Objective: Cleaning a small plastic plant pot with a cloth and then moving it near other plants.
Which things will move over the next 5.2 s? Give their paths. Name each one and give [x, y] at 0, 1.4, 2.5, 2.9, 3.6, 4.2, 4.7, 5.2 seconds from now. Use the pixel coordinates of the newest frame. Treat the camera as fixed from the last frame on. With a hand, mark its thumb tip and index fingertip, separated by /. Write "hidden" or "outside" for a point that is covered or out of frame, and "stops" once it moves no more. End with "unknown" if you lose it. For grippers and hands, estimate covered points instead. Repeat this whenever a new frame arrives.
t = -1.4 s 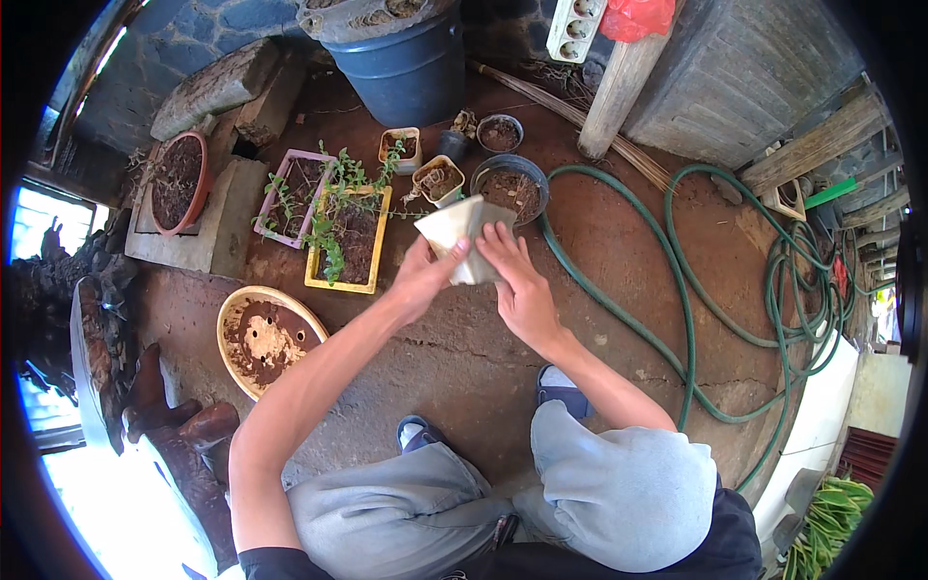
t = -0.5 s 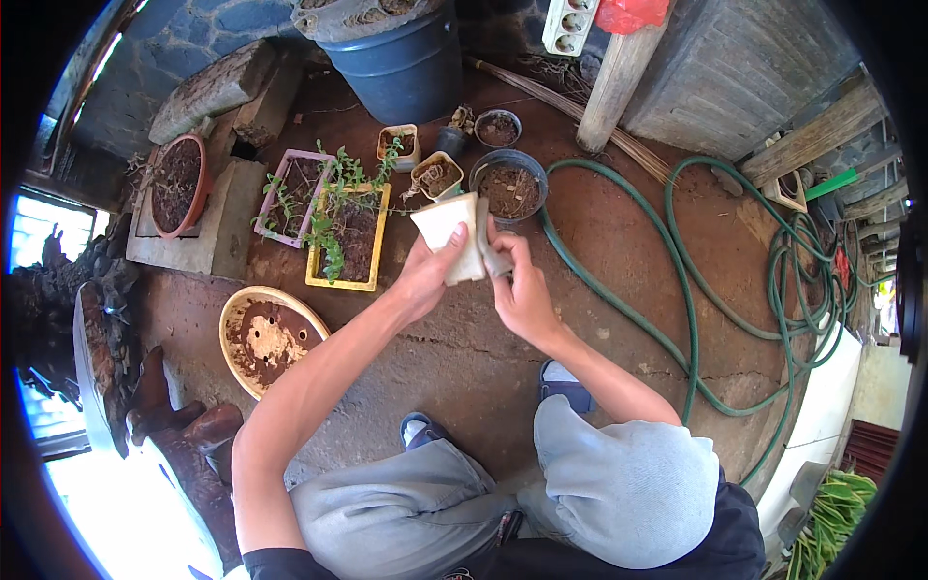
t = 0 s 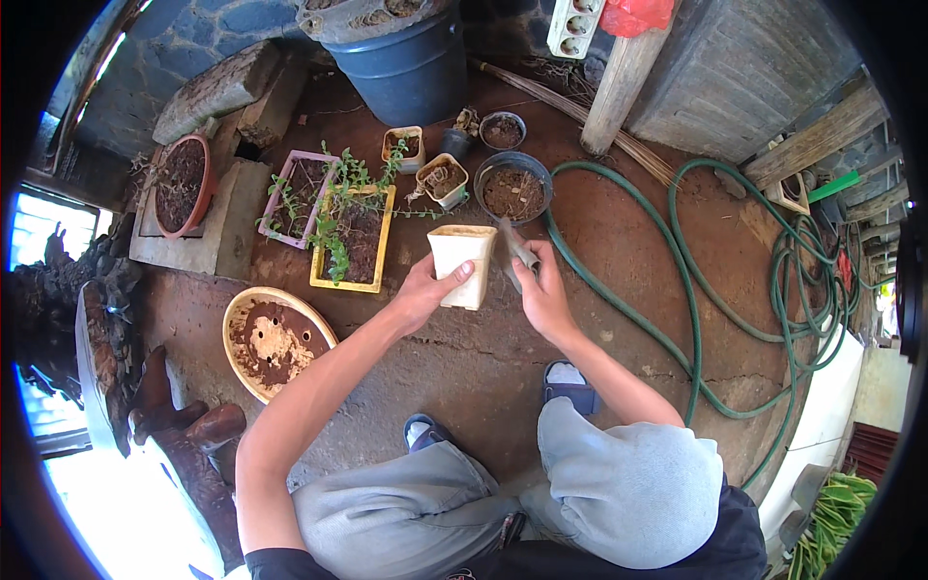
empty white square plastic pot: [463, 264] [458, 226] [472, 238] [453, 239] [501, 258] [459, 238] [455, 242] [450, 223]
gray cloth: [516, 251] [486, 257] [509, 244] [491, 263] [520, 226] [521, 227] [494, 260] [485, 233]
left hand: [468, 259]/[465, 250] [462, 232]/[444, 227] [473, 241]/[463, 228] [456, 243]/[447, 227] [491, 295]/[483, 235] [455, 246]/[451, 223] [455, 248]/[451, 234] [454, 233]/[431, 221]
right hand: [516, 257]/[520, 251] [497, 293]/[479, 244] [503, 262]/[503, 218] [498, 287]/[490, 245] [523, 245]/[511, 222] [524, 241]/[520, 209] [502, 290]/[493, 244] [502, 274]/[477, 235]

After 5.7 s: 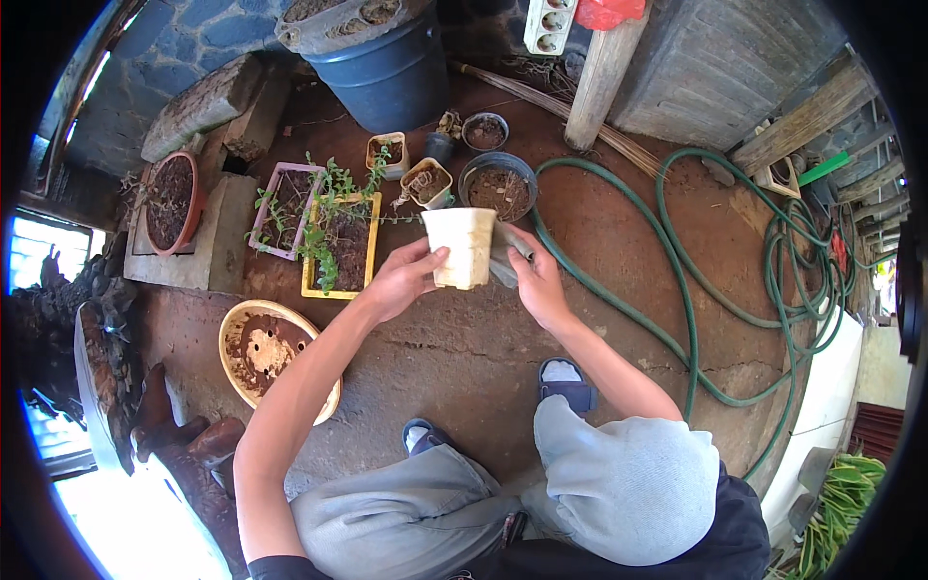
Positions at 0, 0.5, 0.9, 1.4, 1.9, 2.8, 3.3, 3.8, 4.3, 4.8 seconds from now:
empty white square plastic pot: [460, 246] [450, 230] [442, 244] [445, 238] [461, 266] [463, 255] [491, 257] [442, 233] [458, 233] [456, 233]
gray cloth: [506, 254] [489, 249] [513, 248] [478, 258] [502, 249] [503, 255] [472, 306] [509, 274] [507, 263] [523, 268]
left hand: [445, 247]/[454, 239] [463, 237]/[455, 237] [438, 244]/[433, 235] [452, 226]/[452, 230] [455, 245]/[450, 252] [459, 244]/[457, 228] [487, 251]/[487, 228] [453, 264]/[435, 218] [463, 260]/[444, 215] [465, 246]/[449, 213]
right hand: [508, 249]/[503, 226] [498, 286]/[478, 248] [521, 257]/[516, 230] [488, 298]/[467, 256] [507, 267]/[503, 235] [502, 264]/[499, 240] [502, 264]/[475, 256] [521, 266]/[508, 262] [519, 257]/[511, 241] [508, 260]/[510, 225]

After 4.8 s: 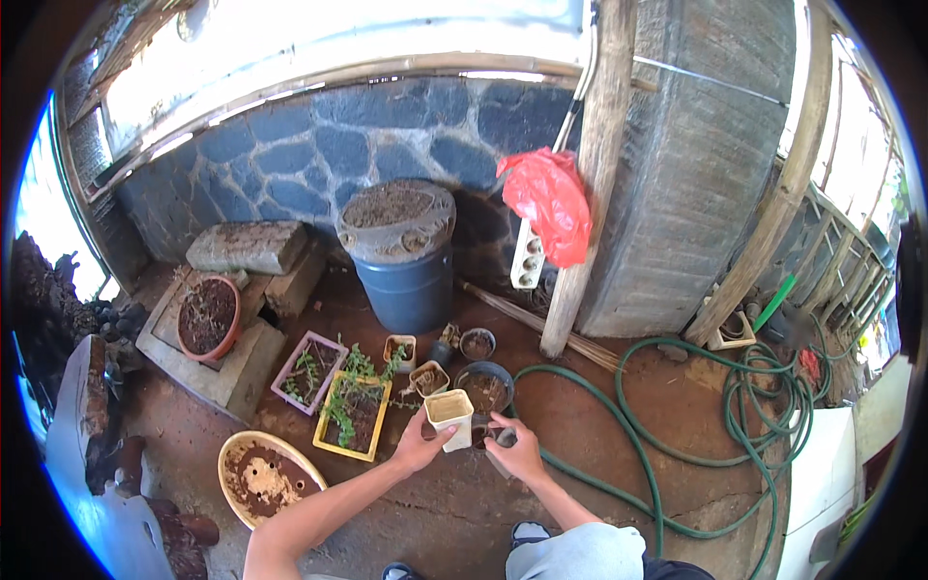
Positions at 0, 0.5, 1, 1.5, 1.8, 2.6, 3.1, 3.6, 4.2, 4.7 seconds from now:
empty white square plastic pot: [451, 418] [456, 331] [508, 22] [528, 36] [521, 35] [527, 38] [526, 28] hidden hidden hidden
gray cloth: [500, 447] [481, 385] [538, 85] [547, 91] [537, 95] [538, 93] [532, 98] [476, 268] [540, 390] [565, 401]
left hand: [457, 427]/[446, 402] [458, 343]/[436, 321] [489, 4]/[496, 19] [507, 9]/[515, 28] [505, 12]/[524, 36] [513, 19]/[513, 44] [498, 42]/[491, 38] [444, 284]/[443, 280] [454, 419]/[453, 409] [449, 422]/[445, 419]
right hand: [489, 440]/[492, 415] [486, 371]/[484, 329] [534, 39]/[533, 19] [542, 48]/[543, 34] [536, 55]/[540, 36] [535, 55]/[547, 49] [527, 47]/[541, 25] [470, 225]/[450, 197] [512, 366]/[507, 351] [534, 394]/[544, 375]

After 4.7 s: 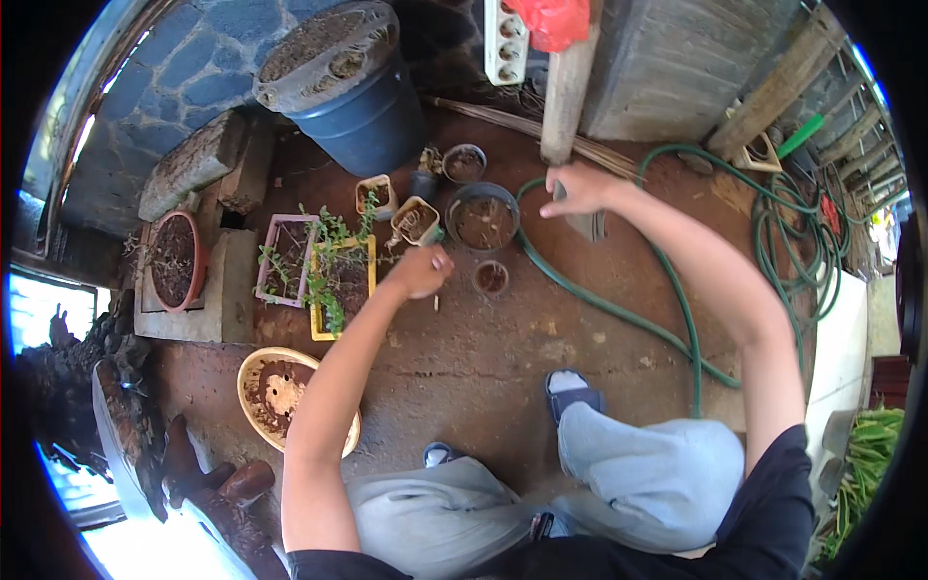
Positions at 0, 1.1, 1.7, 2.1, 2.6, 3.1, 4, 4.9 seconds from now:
gray cloth: [583, 220] [518, 258] [490, 252] [459, 241] [450, 305] [488, 287] [494, 270] [456, 260]
white square plastic pot with soil and dried roots: [416, 222] [415, 218] [412, 233] [428, 266] [429, 250] [454, 294] [455, 286] [449, 287]
left hand: [448, 266]/[444, 263] [426, 241]/[389, 194] [422, 252]/[395, 220] [415, 249]/[388, 244] [416, 229]/[398, 228] [444, 266]/[419, 257] [448, 324]/[420, 250] [455, 328]/[423, 255]
right hand: [543, 215]/[552, 189] [509, 257]/[510, 240] [483, 251]/[483, 236] [465, 256]/[455, 237] [473, 325]/[436, 314] [479, 272]/[473, 252] [460, 287]/[474, 242] [472, 290]/[446, 258]

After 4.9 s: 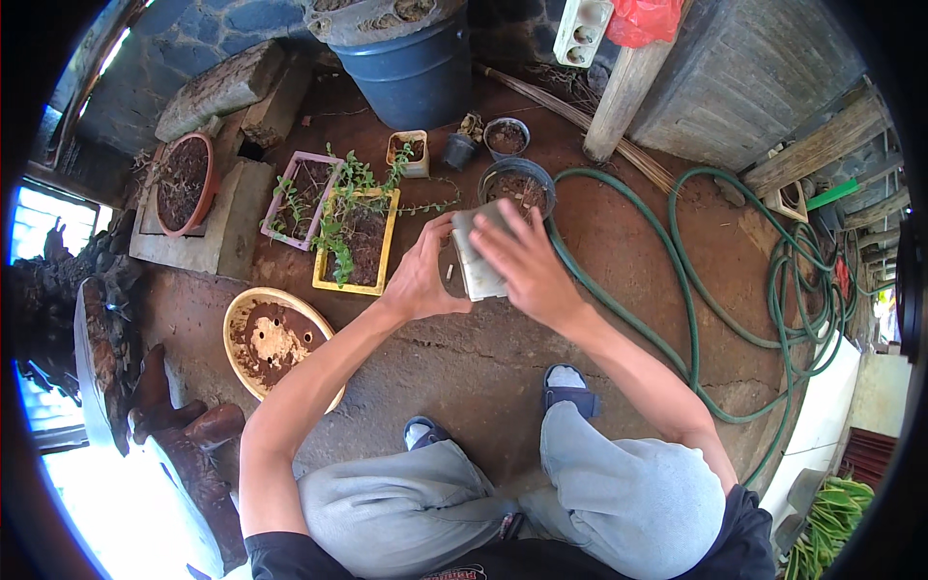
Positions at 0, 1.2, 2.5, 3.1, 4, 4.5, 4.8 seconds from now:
gray cloth: [489, 232] [470, 283] [484, 239] [511, 244] [481, 284] [520, 257] [531, 248]
white square plastic pot with soil and dried roots: [477, 258] [468, 236] [468, 253] [476, 246] [466, 239] [484, 246] [487, 245]
left hand: [471, 303]/[454, 220] [461, 282]/[441, 210] [459, 290]/[441, 218] [466, 287]/[443, 213] [462, 285]/[444, 211] [475, 291]/[452, 209] [482, 291]/[465, 201]
right hand: [498, 267]/[481, 227] [492, 307]/[461, 275] [499, 260]/[477, 227] [520, 264]/[501, 219] [495, 310]/[469, 283] [515, 241]/[500, 234] [515, 242]/[506, 230]

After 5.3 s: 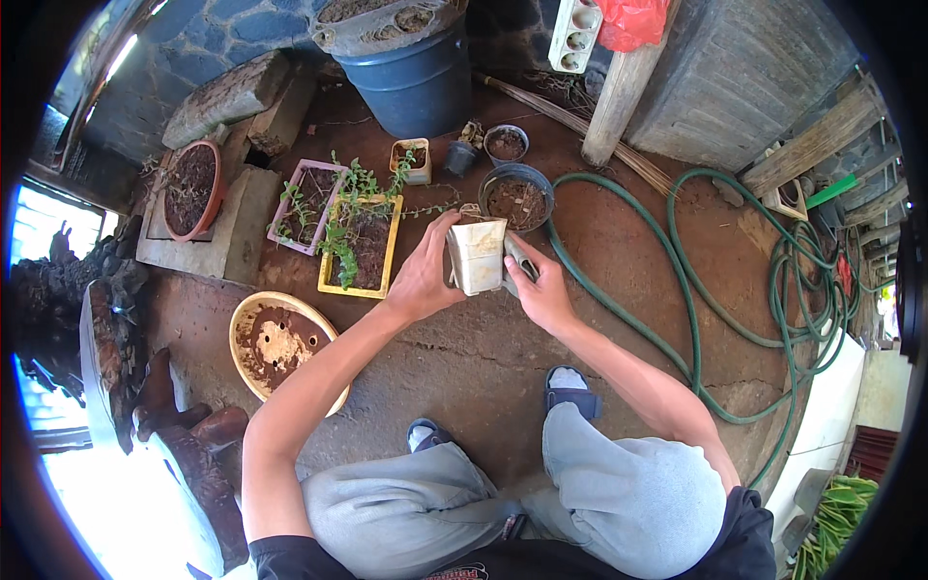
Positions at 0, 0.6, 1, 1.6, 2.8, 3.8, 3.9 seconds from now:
gray cloth: [516, 261] [504, 234] [492, 242] [470, 271] [494, 263] [524, 238] [524, 243]
white square plastic pot with soil and dried roots: [477, 255] [476, 249] [468, 249] [463, 216] [462, 223] [466, 235] [473, 236]
left hand: [469, 291]/[456, 213] [473, 290]/[457, 211] [470, 289]/[455, 206] [468, 260]/[438, 180] [462, 272]/[435, 188] [465, 281]/[435, 197] [469, 282]/[441, 197]
right hand: [506, 260]/[505, 232] [515, 254]/[502, 209] [505, 270]/[478, 241] [484, 301]/[458, 276] [504, 288]/[473, 255] [524, 243]/[521, 221] [523, 241]/[517, 224]

